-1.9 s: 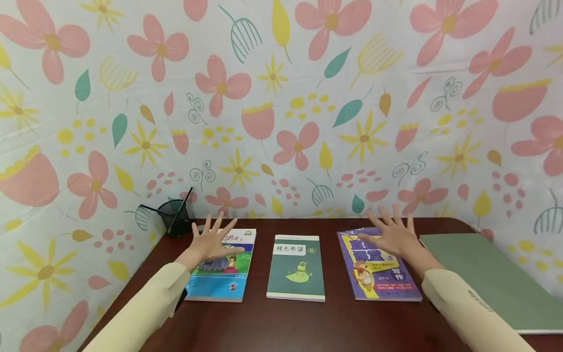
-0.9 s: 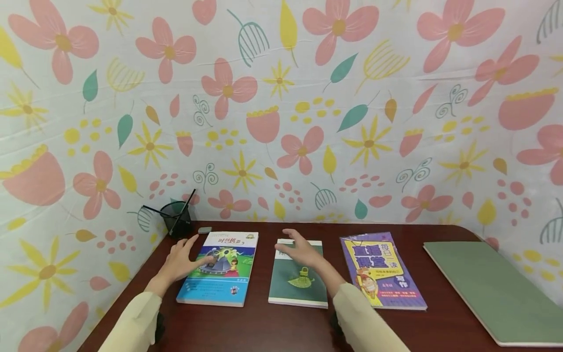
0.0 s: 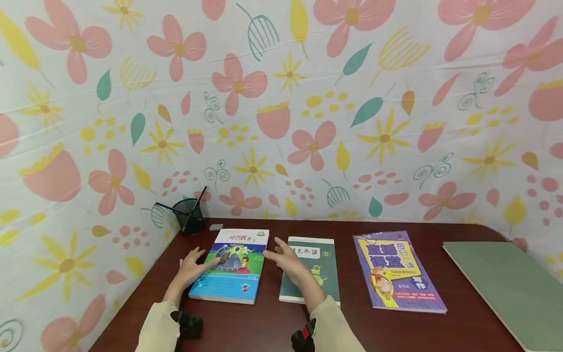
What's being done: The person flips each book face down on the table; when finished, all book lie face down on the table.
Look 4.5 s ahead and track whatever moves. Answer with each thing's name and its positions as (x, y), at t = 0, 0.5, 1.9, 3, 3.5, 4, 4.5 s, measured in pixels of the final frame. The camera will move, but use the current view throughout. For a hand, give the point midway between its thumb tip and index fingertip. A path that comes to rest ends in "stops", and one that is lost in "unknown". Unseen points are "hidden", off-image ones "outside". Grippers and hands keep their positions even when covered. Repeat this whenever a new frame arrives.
blue and white book: (231, 265) (231, 265) (232, 263) (233, 253) (240, 244) (244, 235) (250, 234)
right hand: (279, 245) (275, 249) (271, 253) (269, 252) (270, 240) (268, 224) (274, 204)

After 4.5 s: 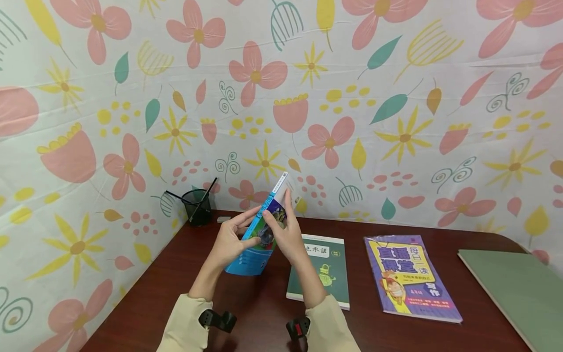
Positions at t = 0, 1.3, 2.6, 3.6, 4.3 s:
blue and white book: (262, 228) (274, 226) (278, 235) (277, 231) (262, 222)
left hand: (270, 222) (284, 231) (282, 229) (270, 230) (253, 222)
right hand: (287, 200) (297, 201) (308, 206) (315, 205) (294, 208)

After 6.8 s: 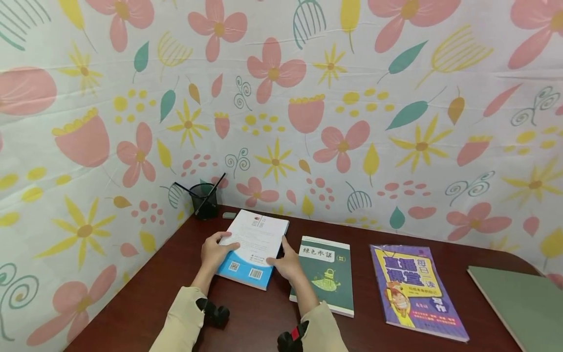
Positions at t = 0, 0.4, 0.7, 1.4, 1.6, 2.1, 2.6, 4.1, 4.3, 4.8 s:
left hand: (243, 238) (243, 243) (244, 245) (247, 233) (262, 236) (280, 245) (296, 260) (312, 274) stops
right hand: (285, 246) (285, 248) (285, 248) (297, 237) (308, 236) (331, 237) (350, 244) (355, 247) (353, 246) (359, 246)

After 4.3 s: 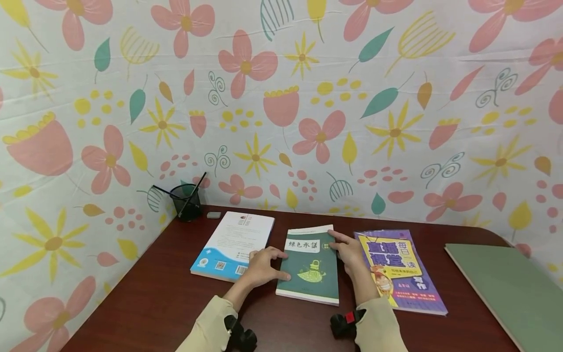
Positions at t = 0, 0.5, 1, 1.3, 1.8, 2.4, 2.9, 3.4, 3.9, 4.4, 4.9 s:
dark green book: (309, 265) (311, 263) (311, 254) (308, 248) (310, 243) (310, 243) (308, 241) (303, 236) (297, 231) stops
left hand: (299, 267) (300, 264) (302, 254) (300, 249) (303, 244) (308, 243) (309, 241) (305, 235) (306, 237) stops

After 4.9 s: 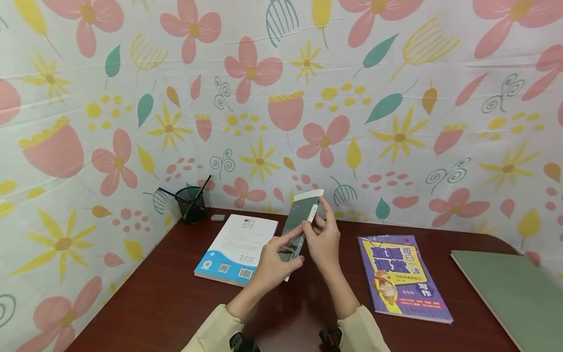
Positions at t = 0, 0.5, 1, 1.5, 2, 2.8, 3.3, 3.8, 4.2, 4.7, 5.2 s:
dark green book: (299, 234) (297, 235) (298, 233) (299, 230) (305, 228) (312, 242) (310, 248) (311, 253) (310, 256) stops
left hand: (312, 242) (317, 245) (310, 238) (294, 231) (294, 232) (298, 244) (297, 250) (297, 255) (301, 260) (302, 263) (304, 266)
right hand: (322, 208) (325, 210) (327, 208) (332, 204) (343, 203) (347, 218) (345, 226) (345, 233) (344, 237) (342, 240) (342, 242)

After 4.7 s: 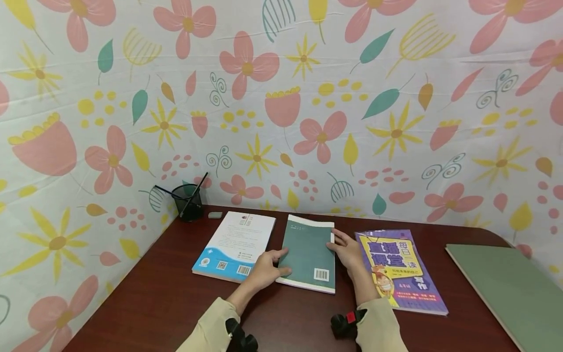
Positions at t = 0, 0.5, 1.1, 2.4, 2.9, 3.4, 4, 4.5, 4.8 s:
purple and yellow book: (398, 270) (398, 270) (398, 270) (398, 270) (398, 270) (398, 270) (396, 265) (396, 260) (395, 256)
left hand: (300, 259) (302, 262) (302, 263) (362, 264) (388, 283) (387, 290) (388, 288) (386, 281) (386, 273)
right hand: (339, 236) (339, 238) (341, 240) (426, 237) (423, 241) (420, 244) (421, 234) (424, 229) (425, 228)

